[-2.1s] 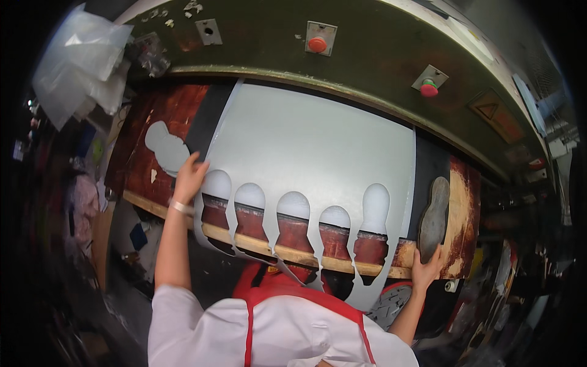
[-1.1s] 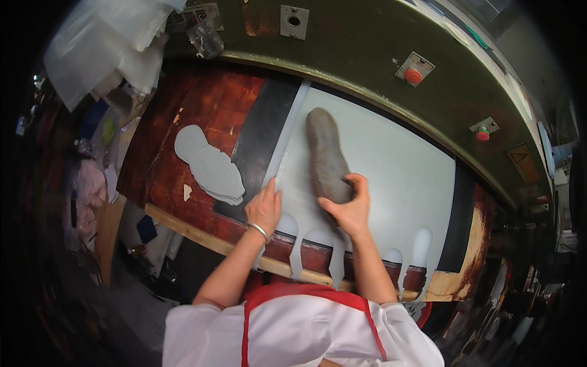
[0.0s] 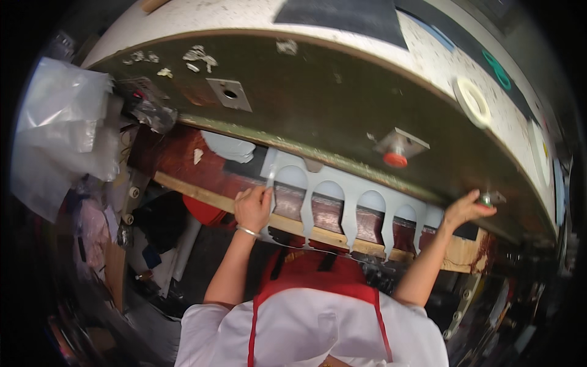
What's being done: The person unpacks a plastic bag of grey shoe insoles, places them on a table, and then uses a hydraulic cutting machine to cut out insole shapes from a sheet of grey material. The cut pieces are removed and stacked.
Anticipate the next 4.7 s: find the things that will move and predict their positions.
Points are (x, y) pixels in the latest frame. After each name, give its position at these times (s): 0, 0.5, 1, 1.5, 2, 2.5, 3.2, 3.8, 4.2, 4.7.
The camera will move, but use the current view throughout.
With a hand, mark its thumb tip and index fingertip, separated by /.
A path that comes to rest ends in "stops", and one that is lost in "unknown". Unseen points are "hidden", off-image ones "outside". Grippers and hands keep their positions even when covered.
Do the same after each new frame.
sole-shaped metal cutting die: (313, 164) (313, 164) (313, 164) (321, 163) (341, 142) (341, 142) (341, 142) (361, 192) (373, 167) (370, 162)
large grey material sheet: (349, 191) (356, 166) (338, 188) (353, 183) (359, 182) (338, 155) (348, 162) (340, 195) (342, 187) (331, 148)
sliding wooden press table: (326, 216) (325, 174) (317, 231) (311, 255) (307, 242) (310, 179) (302, 200) (297, 270) (296, 251) (333, 184)
left hand: (270, 189)/(264, 194) (277, 170)/(274, 175) (255, 221)/(249, 222) (252, 235)/(246, 234) (248, 221)/(244, 219) (252, 143)/(249, 143) (243, 183)/(240, 189) (241, 253)/(235, 252) (241, 228)/(234, 230) (247, 148)/(240, 156)
right hand: (476, 188)/(494, 205) (452, 211)/(463, 209) (344, 187)/(359, 172) (320, 214)/(344, 176) (367, 178)/(408, 154) (468, 139)/(495, 156) (446, 199)/(454, 199) (357, 237)/(386, 195) (366, 205)/(403, 171) (465, 129)/(494, 148)

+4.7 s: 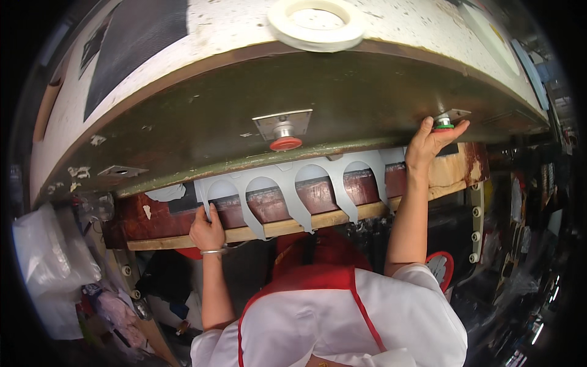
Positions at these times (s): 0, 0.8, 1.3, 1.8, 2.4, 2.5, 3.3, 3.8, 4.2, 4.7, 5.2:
sole-shaped metal cutting die: (326, 188) (322, 175) (344, 221) (365, 185) (361, 181) (360, 180) (355, 174) (397, 194) (398, 172) hidden hidden
large grey material sheet: (289, 172) (308, 197) (312, 221) (313, 217) (290, 178) (287, 179) (301, 197) (311, 220) (306, 203) (295, 181) (314, 165)
sliding wooden press table: (307, 197) (312, 232) (326, 289) (326, 284) (302, 205) (302, 206) (309, 257) (321, 297) (315, 278) (299, 207) (282, 192)
left hand: (211, 207)/(209, 215) (212, 253)/(216, 257) (232, 294)/(227, 291) (231, 289)/(226, 287) (203, 211)/(201, 213) (199, 209)/(199, 213) (209, 263)/(214, 266) (229, 297)/(231, 296) (220, 274)/(221, 275) (192, 205)/(198, 210) (219, 192)/(218, 196)
right hand: (423, 115)/(464, 123) (387, 216)/(392, 214) (357, 274)/(376, 228) (363, 229)/(391, 197) (418, 111)/(462, 113) (411, 118)/(456, 114) (387, 207)/(411, 187) (396, 239)/(419, 209) (394, 200)/(424, 172) (416, 108)/(466, 109) (427, 147)/(435, 141)

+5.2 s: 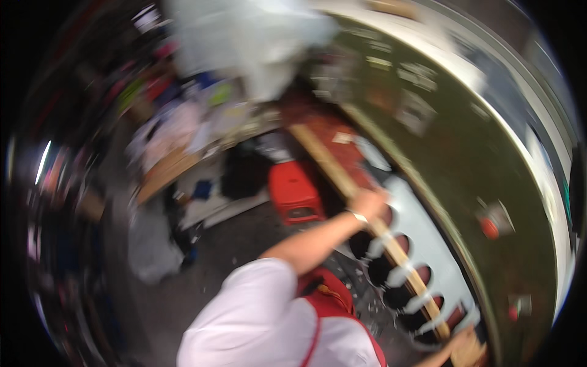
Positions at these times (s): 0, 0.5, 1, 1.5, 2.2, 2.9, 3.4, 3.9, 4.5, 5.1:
sole-shaped metal cutting die: hidden hidden (461, 313) (447, 362) outside stops
large grey material sheet: (431, 261) (414, 256) (389, 286) (403, 275) (424, 304) (418, 300) (401, 294) (413, 283) (411, 277) (404, 272)
bunch of grey cut shoe pieces: hidden hidden hidden hidden (431, 326) (407, 313) (437, 279) (391, 303) (354, 283) (329, 270)
sliding wooden press table: (399, 250) (392, 247) (339, 269) (341, 282) (343, 299) stops
left hand: (380, 200)/(375, 200) (379, 223)/(371, 218) (326, 252)/(322, 248) (299, 248)/(296, 246) (423, 333)/(437, 327) (385, 328)/(397, 333) (418, 288)/(434, 290) (386, 303)/(398, 300) (326, 304)/(340, 313) (317, 268)/(333, 278)
right hand: (472, 332)/(478, 334) (463, 324)/(470, 331) (435, 337)/(454, 338) outside outside/(427, 354) (386, 356)/(384, 355) (383, 353)/(377, 342) (378, 358)/(377, 339) (346, 323)/(347, 325) (314, 305)/(315, 304)

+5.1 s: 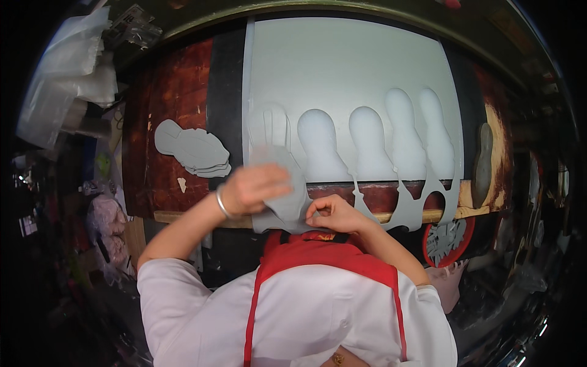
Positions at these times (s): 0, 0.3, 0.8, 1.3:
large grey material sheet: (349, 110) (343, 106) (342, 97) (354, 94)
bunch of grey cut shoe pieces: (283, 179) (279, 169) (141, 123) (188, 144)
left hand: (270, 189)/(288, 179) (271, 197)/(283, 188) (131, 139)/(124, 129) (237, 191)/(232, 169)
right hand: (312, 222)/(313, 221) (315, 211)/(319, 214) (405, 191)/(404, 193) (460, 185)/(465, 181)

